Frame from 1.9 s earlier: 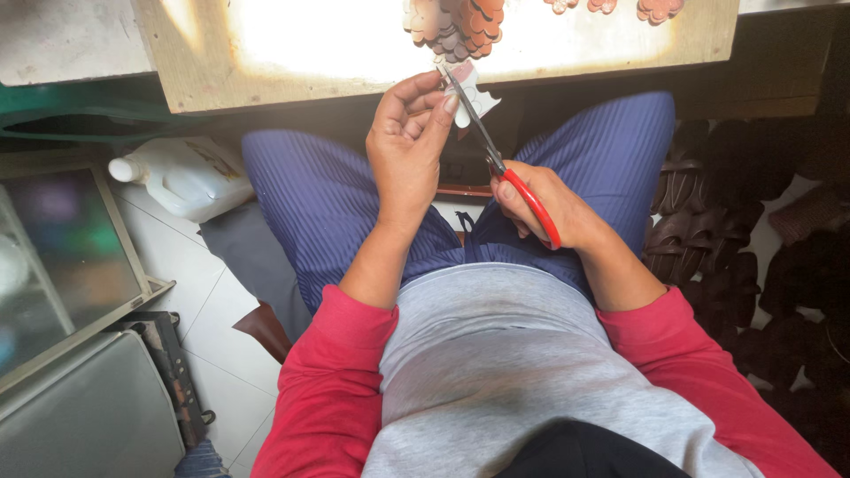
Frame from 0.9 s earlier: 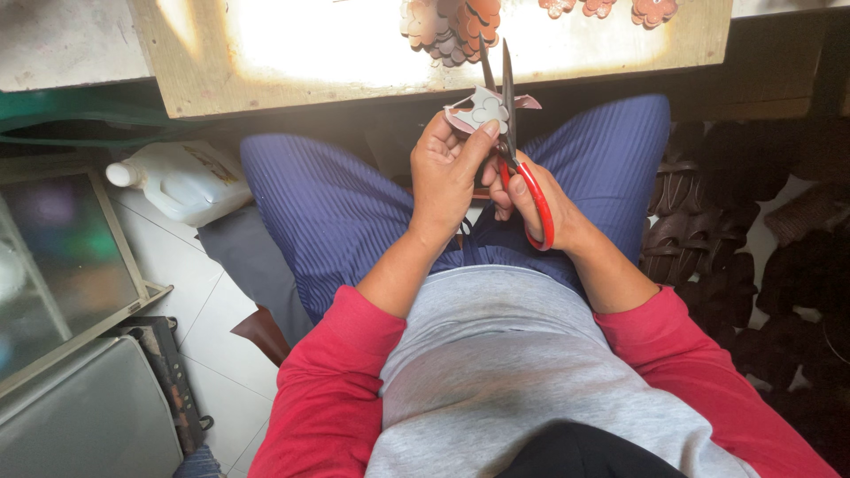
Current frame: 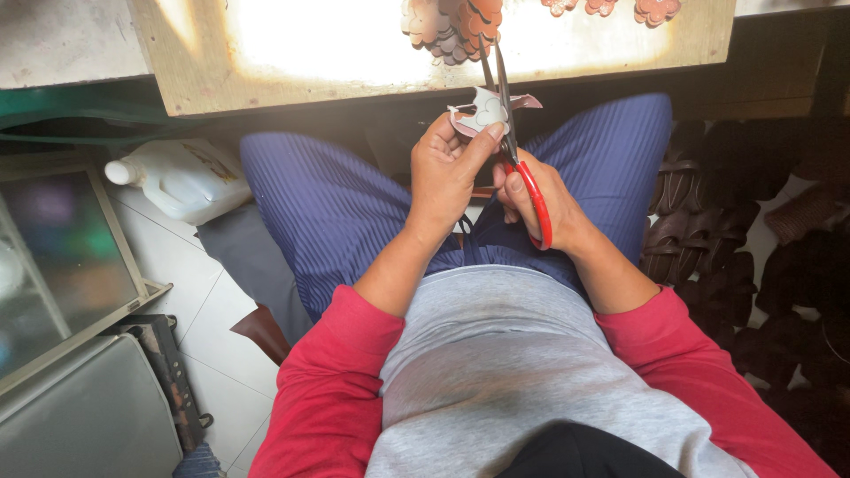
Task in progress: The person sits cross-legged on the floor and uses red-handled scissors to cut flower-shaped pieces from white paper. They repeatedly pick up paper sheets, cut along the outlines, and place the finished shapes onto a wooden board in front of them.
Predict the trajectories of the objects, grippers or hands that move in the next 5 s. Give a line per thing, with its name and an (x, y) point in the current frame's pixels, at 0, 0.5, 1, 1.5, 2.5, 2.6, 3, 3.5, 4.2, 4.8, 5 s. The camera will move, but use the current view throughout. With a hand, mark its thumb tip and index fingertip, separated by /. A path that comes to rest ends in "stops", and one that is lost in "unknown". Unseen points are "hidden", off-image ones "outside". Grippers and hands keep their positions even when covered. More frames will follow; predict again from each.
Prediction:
white flower cutout: (487, 112) (481, 111) (482, 115) (477, 114) (466, 104) (471, 108) (470, 107) (463, 105) (462, 99) (467, 105) (466, 106)
left hand: (494, 128)/(492, 120) (487, 118)/(476, 103) (488, 125)/(477, 103) (479, 121)/(471, 100) (471, 114)/(461, 91) (476, 118)/(466, 93) (473, 118)/(461, 91) (458, 114)/(444, 85) (456, 114)/(434, 81) (463, 118)/(440, 80) (459, 117)/(433, 78)
right hand: (510, 174)/(497, 180) (509, 174)/(494, 183) (513, 173)/(498, 182) (510, 175)/(503, 189) (505, 177)/(502, 191) (508, 178)/(496, 183) (509, 178)/(501, 191) stops

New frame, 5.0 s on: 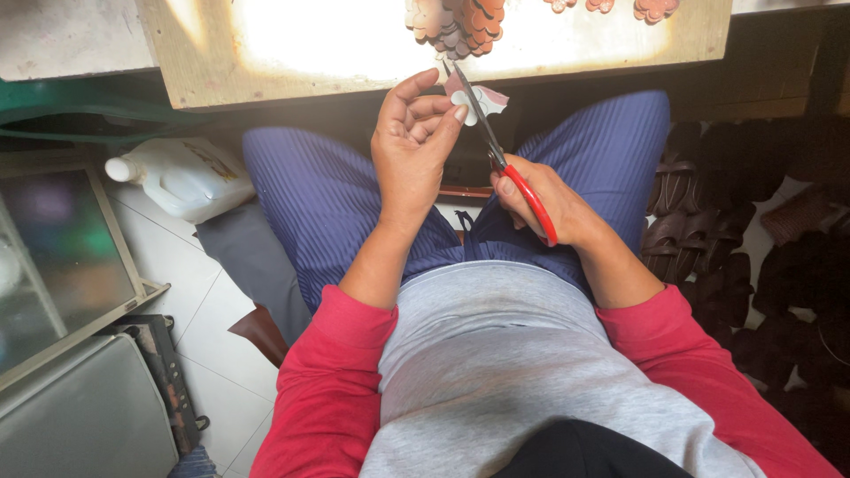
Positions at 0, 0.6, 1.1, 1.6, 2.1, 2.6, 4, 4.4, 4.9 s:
white flower cutout: (467, 104) (466, 107) (477, 110) (487, 110) (487, 110) (487, 116) (480, 116) (488, 120) (485, 122)
left hand: (461, 114)/(435, 75) (455, 110)/(434, 75) (473, 121)/(461, 96) (490, 127)/(485, 121) (481, 119)/(478, 107) (479, 116)/(470, 100) (470, 113)/(460, 94) (486, 127)/(477, 98) (480, 125)/(472, 97)
right hand: (497, 177)/(500, 192) (496, 180)/(503, 197) (510, 176)/(492, 189) (512, 170)/(494, 181) (506, 170)/(494, 181) (508, 175)/(487, 180) (501, 174)/(502, 190) (513, 174)/(486, 152) (509, 174)/(499, 184)

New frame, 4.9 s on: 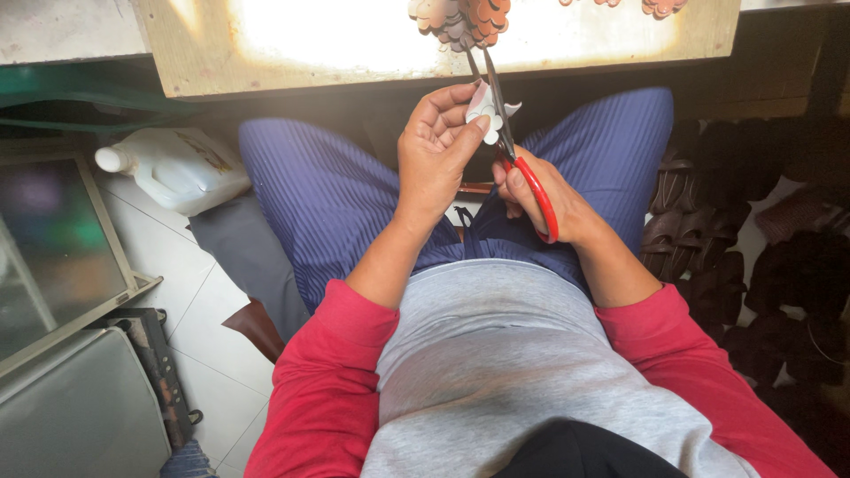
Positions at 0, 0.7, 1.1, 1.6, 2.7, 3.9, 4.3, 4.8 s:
red-handled scissors: (509, 149) (502, 154) (499, 155) (494, 155) (504, 149) (488, 159) (498, 151) (490, 157)
white flower cutout: (486, 117) (469, 114) (462, 109) (446, 90) (473, 107) (432, 86) (459, 95) (439, 85)
left hand: (481, 120)/(473, 91) (462, 112)/(450, 82) (453, 103)/(441, 77) (451, 97)/(430, 77) (471, 110)/(467, 82) (429, 90)/(418, 68) (452, 102)/(449, 80) (432, 94)/(420, 71)
right hand: (510, 170)/(499, 180) (503, 171)/(502, 188) (499, 171)/(502, 193) (494, 177)/(488, 185) (504, 167)/(500, 181) (490, 182)/(492, 194) (499, 171)/(485, 177) (493, 178)/(483, 187)

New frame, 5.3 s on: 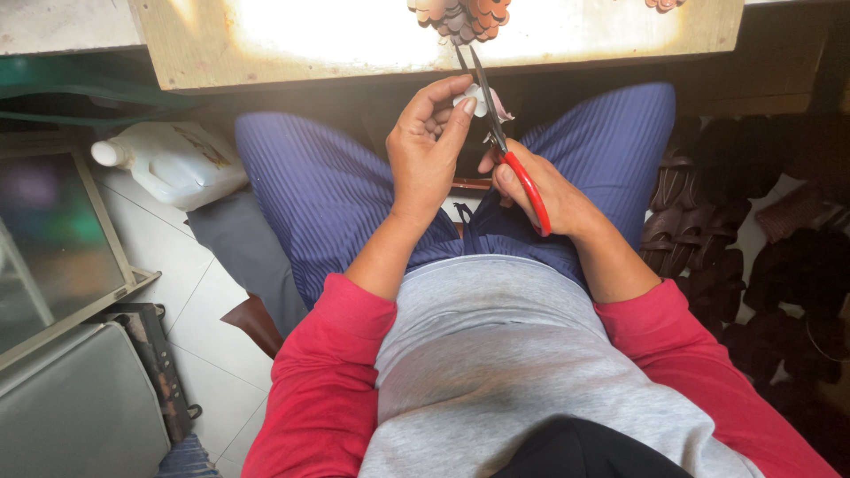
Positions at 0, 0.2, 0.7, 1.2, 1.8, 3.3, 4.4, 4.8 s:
white flower cutout: (471, 101) (473, 101) (468, 98) (463, 98) (463, 100) (488, 106) (486, 117) (475, 115)
left hand: (468, 105)/(464, 79) (470, 104)/(470, 79) (465, 102)/(454, 72) (456, 99)/(437, 66) (452, 97)/(435, 64) (484, 112)/(482, 108) (482, 117)/(475, 97) (472, 113)/(464, 92)
right hand: (500, 167)/(487, 168) (501, 165)/(492, 174) (499, 164)/(500, 181) (497, 171)/(501, 188) (495, 171)/(505, 193) (503, 166)/(499, 174) (507, 166)/(498, 178) (505, 167)/(499, 182)

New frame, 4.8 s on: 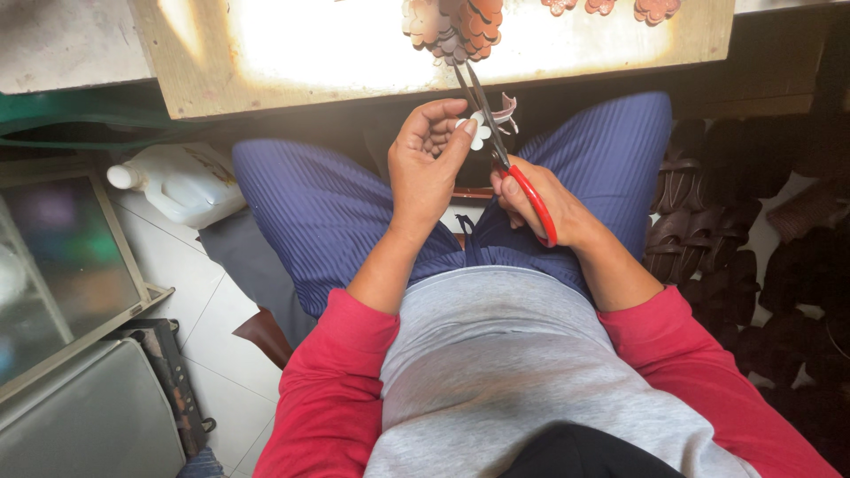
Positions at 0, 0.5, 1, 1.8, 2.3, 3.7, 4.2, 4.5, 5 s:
red-handled scissors: (502, 158) (497, 161) (498, 156) (494, 158) (492, 161) (488, 68) (496, 73) stops
white flower cutout: (474, 129) (460, 126) (466, 129) (454, 124) (449, 120) outside outside stops
white sheet with flower outlines: hidden hidden hidden hidden hidden outside outside outside (327, 6)
left hand: (471, 126)/(462, 107) (455, 118)/(447, 98) (472, 128)/(456, 105) (458, 123)/(441, 97) (450, 120)/(433, 94) outside outside outside (361, 16)/outside
right hand: (505, 178)/(500, 192) (497, 179)/(500, 198) (501, 179)/(493, 186) (496, 179)/(498, 196) (495, 180)/(501, 200) (515, 77)/(491, 124) (523, 79)/(487, 124) stops

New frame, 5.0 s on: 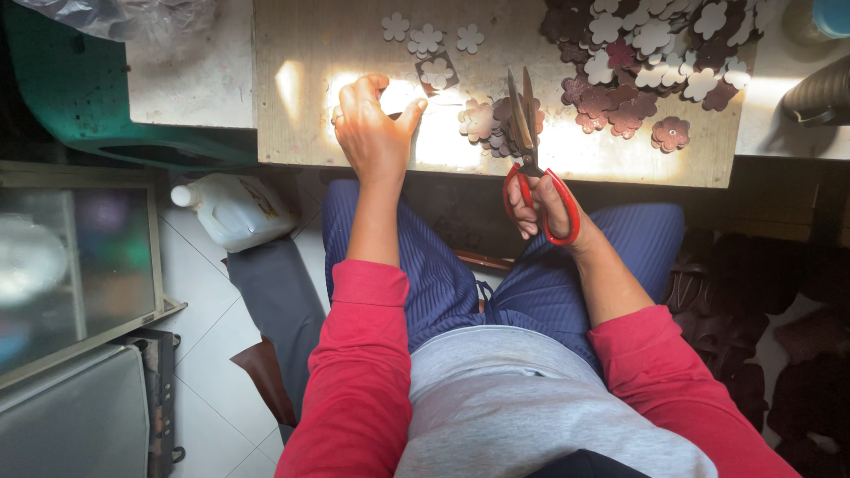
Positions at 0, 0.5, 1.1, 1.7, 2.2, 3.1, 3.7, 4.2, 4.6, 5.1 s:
red-handled scissors: (531, 163) (506, 190) (501, 208) (504, 202) (499, 189) (498, 196) (499, 199) (502, 199) stops
white sheet with flower outlines: (402, 98) (418, 85) (469, 146) (478, 152) (478, 147) (466, 157) (465, 156) (468, 160) (464, 158) (474, 160)
left hand: (422, 104)/(386, 85) (427, 84)/(420, 86) (460, 159)/(445, 130) (470, 163)/(460, 140) (469, 159)/(462, 135) (470, 156)/(458, 148) (465, 158)/(460, 143) (474, 163)/(465, 146) (470, 161)/(463, 144) (483, 168)/(474, 141)
right hand: (551, 174)/(515, 202) (510, 211)/(500, 223) (503, 227)/(491, 234) (502, 220)/(511, 244) (496, 207)/(504, 230) (496, 220)/(490, 230) (498, 222)/(494, 233) (500, 218)/(500, 237) (498, 220)/(502, 239) (505, 217)/(501, 232)

